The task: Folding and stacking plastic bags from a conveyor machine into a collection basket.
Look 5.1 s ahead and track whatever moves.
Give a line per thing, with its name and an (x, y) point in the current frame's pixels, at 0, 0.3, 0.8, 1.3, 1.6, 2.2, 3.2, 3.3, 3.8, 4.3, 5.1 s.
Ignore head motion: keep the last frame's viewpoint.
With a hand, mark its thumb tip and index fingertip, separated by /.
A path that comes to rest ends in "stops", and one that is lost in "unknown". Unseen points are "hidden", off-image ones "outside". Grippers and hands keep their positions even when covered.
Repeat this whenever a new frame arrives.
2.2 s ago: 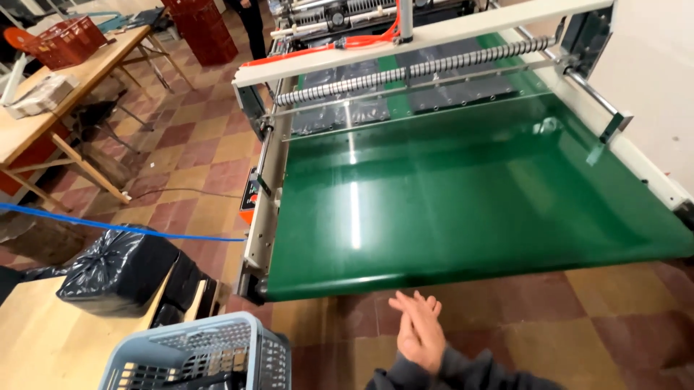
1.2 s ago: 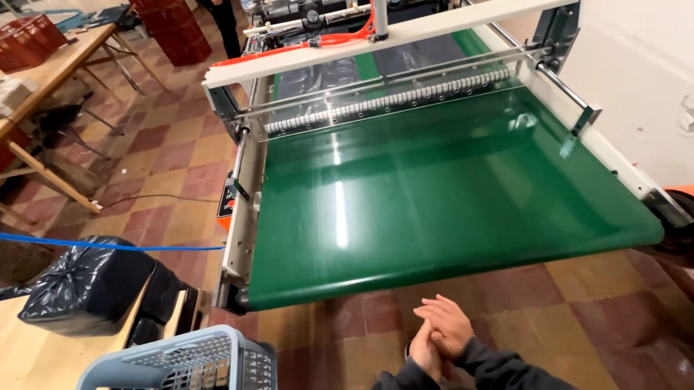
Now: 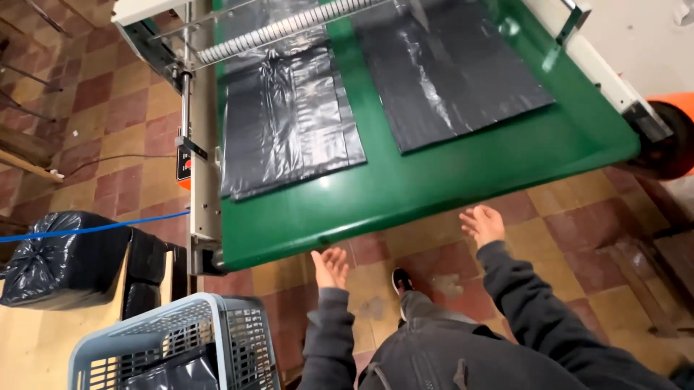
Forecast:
black plastic bag stack: (284, 106) (294, 134) (322, 164) (329, 114) (310, 94) (316, 133) (342, 171) (345, 176) (330, 187) (337, 178) (320, 204)
black plastic bag stack: (450, 65) (468, 108) (499, 133) (500, 62) (491, 86) stops
left hand: (310, 251)/(329, 250) (297, 243)/(311, 247) (276, 258)/(265, 248) (287, 41)/(282, 46) (273, 149)/(248, 158) (274, 212)/(257, 204) (229, 162)/(253, 162) (233, 168)/(254, 169) (323, 187)/(297, 161) (297, 249)/(291, 248) (282, 189)/(270, 193)
right hand: (478, 206)/(481, 206) (487, 196)/(488, 204) (616, 183)/(612, 175) (436, 28)/(432, 30) (393, 128)/(401, 122) (408, 152)/(415, 144) (407, 144)/(401, 140) (415, 164)/(408, 157) (339, 167)/(341, 134) (326, 244)/(311, 215) (447, 161)/(441, 141)

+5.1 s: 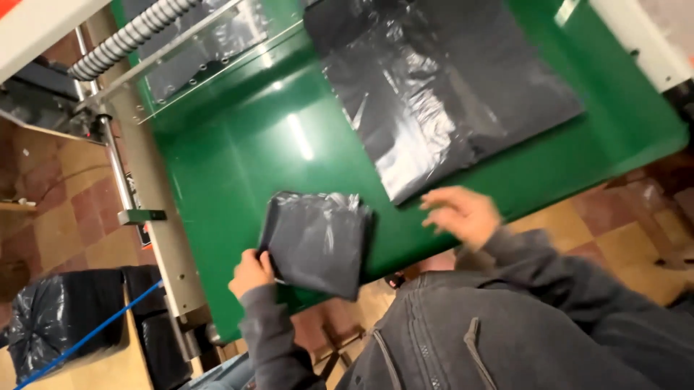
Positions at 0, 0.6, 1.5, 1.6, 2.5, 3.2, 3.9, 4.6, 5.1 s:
black plastic bag stack: (317, 243) (314, 219) (314, 219) (314, 219) (314, 219) (314, 219) (314, 219) (402, 211) (367, 243)
black plastic bag stack: (434, 87) (445, 66) (456, 49) (450, 39) (452, 91) (497, 102) (565, 93) (385, 193) (337, 241)
left hand: (273, 248)/(261, 252) (398, 186)/(390, 202) (357, 53)/(344, 57) (372, 39)/(354, 36) (423, 175)/(401, 142) (442, 127)/(459, 122) (510, 89)/(499, 87) (342, 180)/(330, 183) (301, 280)/(284, 273)
right hand: (442, 215)/(432, 191) (554, 105)/(565, 109) outside outside (532, 115)/(534, 114) (528, 153)/(523, 158) (622, 114)/(634, 81) (435, 190)/(438, 175) (389, 213)/(385, 210)

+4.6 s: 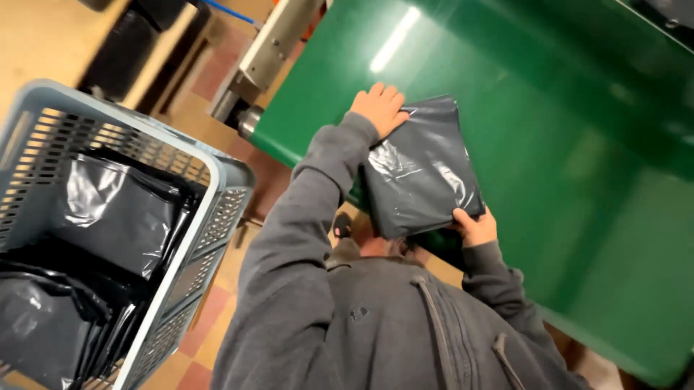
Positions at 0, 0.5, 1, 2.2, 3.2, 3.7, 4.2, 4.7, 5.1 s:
black plastic bag stack: (403, 190) (376, 186) hidden hidden hidden hidden hidden hidden hidden
black plastic bag stack: (421, 168) (376, 157) outside (75, 162) stops
black plastic bag stack: outside outside outside outside outside (352, 123) (398, 94) (401, 41) (400, 86)
black plastic bag stack: outside outside outside outside outside (482, 231) (525, 202) (544, 214) (544, 214)
left hand: (411, 118)/(398, 105) (317, 154)/(315, 132) outside (114, 185)/(122, 168) (288, 181)/(301, 185) (229, 214)/(241, 221) outside/(406, 7) (288, 59)/(278, 62) (269, 129)/(262, 124)
right hand: (448, 211)/(461, 205) (411, 187)/(410, 181) (60, 158)/(49, 145) (304, 248)/(306, 238) (426, 270)/(431, 268) (419, 355)/(432, 351) (583, 217)/(556, 199) (421, 149)/(429, 152) (423, 212)/(434, 214)

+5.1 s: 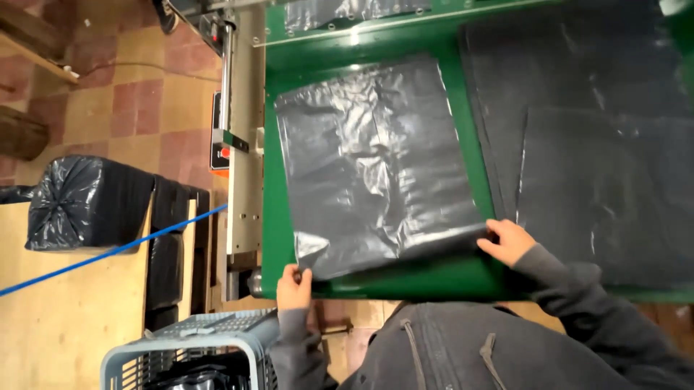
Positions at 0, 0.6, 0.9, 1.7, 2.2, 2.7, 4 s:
black plastic bag stack: (377, 168) (387, 150) (398, 164) (401, 219) (396, 222) (382, 227) (382, 227)
black plastic bag stack: (586, 152) (586, 152) (586, 152) (586, 152) (586, 152) (543, 133) (524, 104)
left hand: (308, 270)/(300, 270) (406, 175)/(394, 149) (291, 162)/(332, 155) (368, 298)/(366, 297) (342, 233)/(336, 235) (483, 189)/(468, 173) (560, 125)/(550, 97)
right hand: (478, 243)/(488, 237) (415, 89)/(415, 58) (435, 112)/(432, 100) (385, 299)/(370, 270) (450, 233)/(443, 230) (634, 127)/(652, 93) (564, 19)/(574, 5)

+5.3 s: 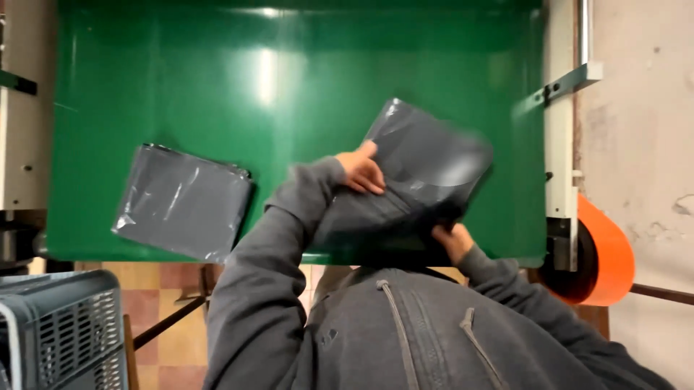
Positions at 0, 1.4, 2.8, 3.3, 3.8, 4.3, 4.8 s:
black plastic bag stack: (184, 203) (252, 194) hidden hidden hidden hidden hidden
black plastic bag stack: (412, 179) (262, 169) outside outside outside stops
left hand: (369, 180)/(381, 179) (226, 147)/(199, 142) outside outside (112, 342)/(86, 303) (249, 311)/(245, 290) (190, 270)/(206, 294)
right hand: (441, 235)/(433, 225) (304, 183)/(312, 154) outside outside (99, 299)/(47, 282) (295, 294)/(247, 302) (365, 280)/(351, 280)

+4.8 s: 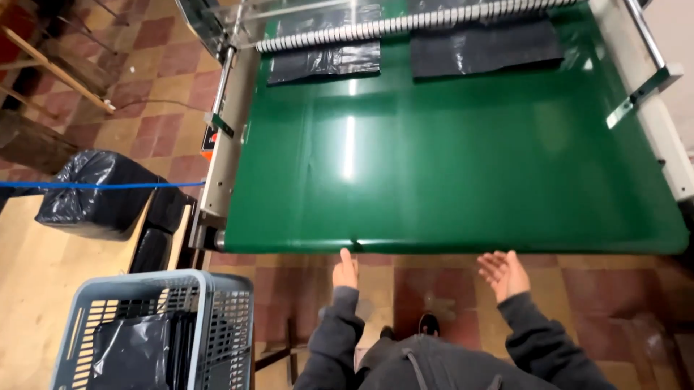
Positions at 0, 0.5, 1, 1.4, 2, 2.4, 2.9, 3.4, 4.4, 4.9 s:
black plastic bag stack: (325, 46) (325, 46) (326, 158) (334, 186) (347, 114) (348, 119) (342, 133) (356, 161) (355, 177) (358, 192)
black plastic bag stack: (483, 38) (483, 38) (519, 164) (526, 150) (536, 130) stops
left hand: (344, 251)/(358, 278) (327, 250)/(344, 257) (309, 251)/(321, 259) (283, 297)/(288, 278) (311, 42)/(322, 48) (280, 202)/(275, 210) (284, 231)/(273, 231) (369, 142)/(357, 119) (320, 247)/(302, 220) (344, 270)/(341, 263)
right hand: (514, 250)/(497, 254) (495, 238)/(488, 240) (531, 251)/(533, 265) unknown

